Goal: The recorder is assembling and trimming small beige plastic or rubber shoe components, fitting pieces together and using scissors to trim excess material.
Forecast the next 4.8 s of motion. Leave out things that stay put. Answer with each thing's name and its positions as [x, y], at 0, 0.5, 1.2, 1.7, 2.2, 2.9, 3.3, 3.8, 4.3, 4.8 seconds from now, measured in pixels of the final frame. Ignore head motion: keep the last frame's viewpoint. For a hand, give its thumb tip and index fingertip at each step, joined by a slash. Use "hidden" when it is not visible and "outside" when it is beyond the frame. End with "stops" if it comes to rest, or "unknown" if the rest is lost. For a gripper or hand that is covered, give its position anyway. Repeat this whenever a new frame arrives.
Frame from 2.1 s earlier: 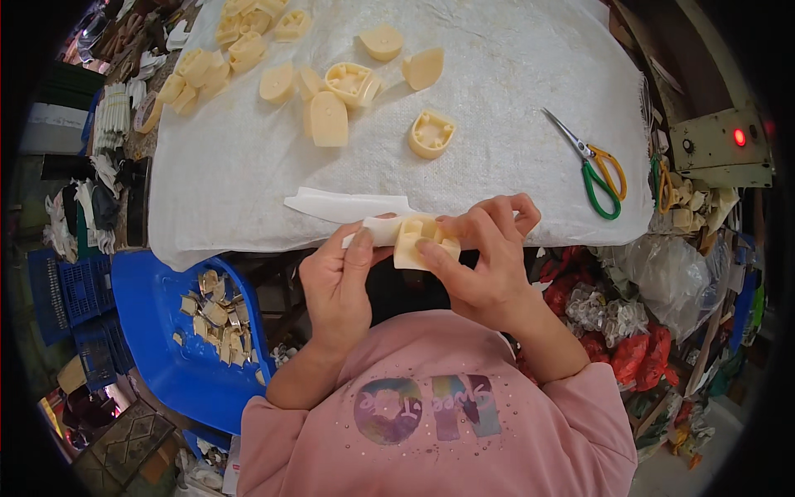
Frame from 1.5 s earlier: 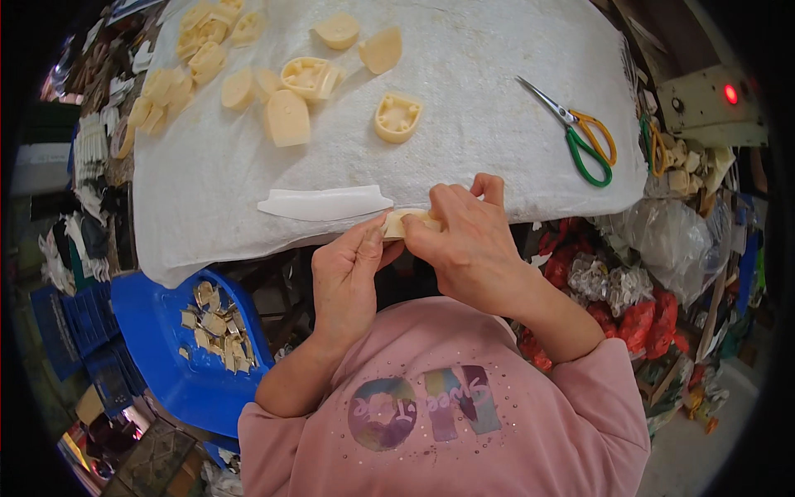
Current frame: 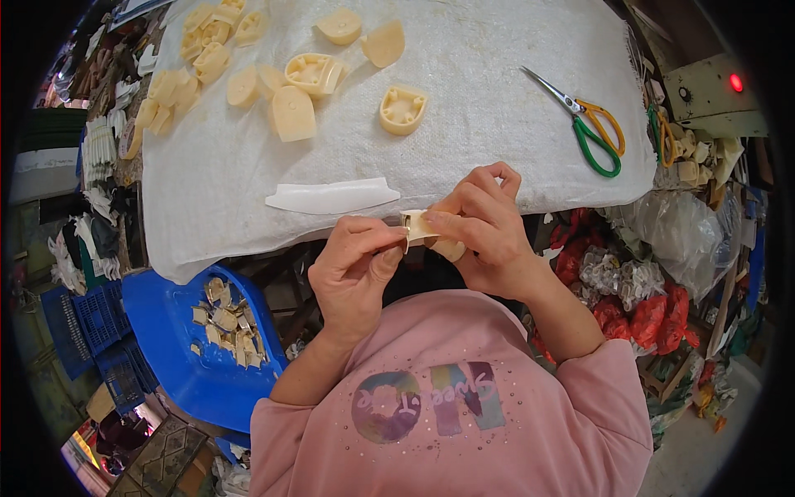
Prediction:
beige plastic shoe heel block: [422, 227] [426, 245] [413, 234] [378, 214] [433, 243] [433, 241] [428, 236] [430, 244] [430, 233] [443, 234]
gold wrapping strip with white backing: [406, 230] [409, 230] [396, 228] [406, 178] [449, 224] [443, 224] [428, 220] [434, 223] [441, 215] [452, 217]
left hand: [408, 253]/[400, 233] [414, 243]/[403, 231] [421, 259]/[409, 249] [374, 243]/[369, 234] [421, 273]/[417, 280] [422, 269]/[423, 272] [419, 260]/[420, 265] [415, 260]/[415, 270] [421, 244]/[407, 242] [433, 231]/[418, 221]
right hand: [442, 242]/[423, 223] [444, 253]/[421, 233] [432, 252]/[415, 244] [478, 248]/[524, 178] [486, 231]/[464, 222] [472, 232]/[447, 229] [467, 241]/[443, 233] [439, 250]/[427, 200] [461, 231]/[445, 203] [453, 215]/[454, 207]

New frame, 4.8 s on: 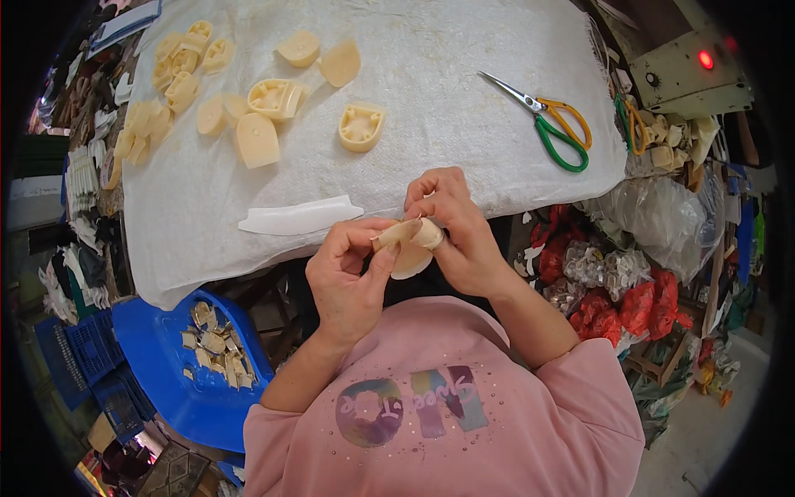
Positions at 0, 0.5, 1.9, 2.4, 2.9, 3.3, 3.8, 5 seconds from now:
beige plastic shoe heel block: [405, 247] [401, 234] [391, 256] [413, 273] [394, 249] [388, 242] [404, 252] [393, 228]
gold wrapping strip with white backing: [412, 229] [422, 231] [386, 226] [400, 248] [393, 221] [384, 209] [400, 220] [387, 193]
left hand: [395, 244]/[381, 237] [398, 247]/[384, 245] [378, 233]/[392, 199] [356, 223]/[396, 186] [356, 213]/[363, 181] [359, 215]/[378, 193] [330, 211]/[396, 187] [354, 213]/[378, 182]
right hand: [414, 228]/[414, 220] [469, 199]/[450, 155] [396, 283]/[397, 209] [399, 231]/[394, 241] [400, 241]/[383, 202] [408, 240]/[381, 196] [411, 207]/[395, 212] [417, 229]/[391, 189]

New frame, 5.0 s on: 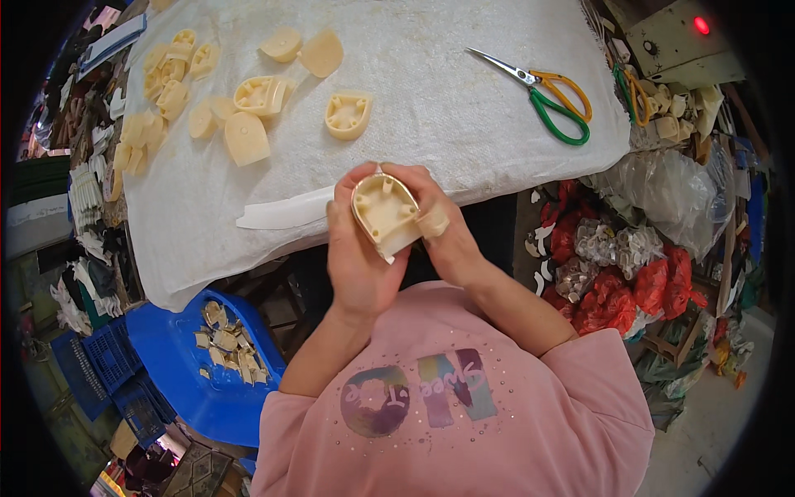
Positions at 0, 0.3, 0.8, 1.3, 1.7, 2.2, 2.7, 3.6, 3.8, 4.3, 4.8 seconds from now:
beige plastic shoe heel block: [386, 212] [382, 217] [382, 208] [378, 212] [390, 215] [407, 237] [410, 236] [396, 211] [401, 211] [397, 206] [395, 202]
gold wrapping strip with white backing: [378, 178] [373, 181] [374, 174] [372, 176] [389, 203] [407, 209] [404, 206] [403, 181] [409, 179] [405, 176] [407, 172]
left hand: [344, 200]/[369, 167] [376, 224]/[366, 169] [348, 206]/[364, 166] [358, 214]/[374, 170] [417, 259]/[356, 163] [410, 247]/[396, 200] [416, 242]/[395, 205] [414, 220]/[395, 189] [418, 217]/[394, 184] [418, 209]/[378, 172] [415, 215]/[377, 167]
right hand: [410, 212]/[382, 173] [406, 216]/[379, 171] [415, 197]/[381, 168] [412, 204]/[379, 173] [391, 230]/[387, 191] [419, 184]/[411, 196] [425, 205]/[411, 211] [414, 209]/[401, 173] [410, 208]/[402, 164] [408, 216]/[405, 158] [423, 195]/[408, 162]

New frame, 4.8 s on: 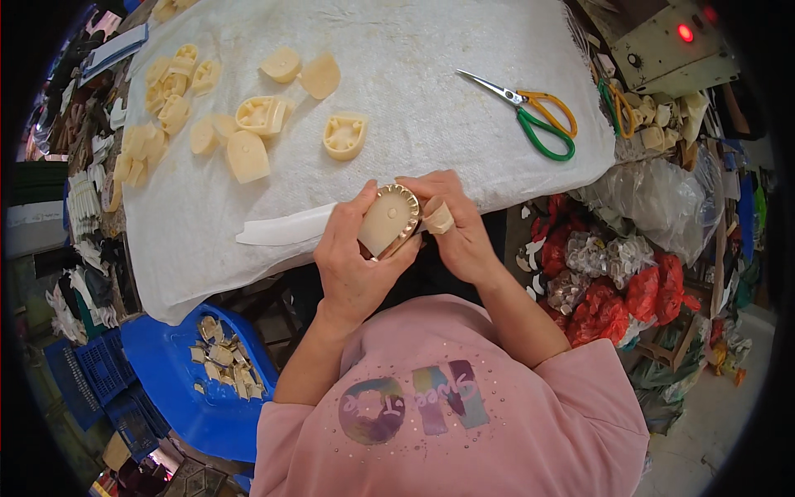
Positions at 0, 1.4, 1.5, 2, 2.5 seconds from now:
beige plastic shoe heel block: [389, 220] [413, 226] [409, 229] [410, 238] [371, 227]
gold wrapping strip with white backing: [400, 191] [386, 219] [381, 222] [386, 238] [388, 217]
left hand: [408, 232]/[372, 187] [392, 258]/[378, 236] [394, 256]/[382, 243] [385, 249]/[385, 252] [365, 240]/[352, 240]
right hand: [416, 213]/[401, 182] [419, 192]/[401, 193] [417, 198]/[398, 198] [413, 209]/[398, 219] [409, 239]/[409, 209]

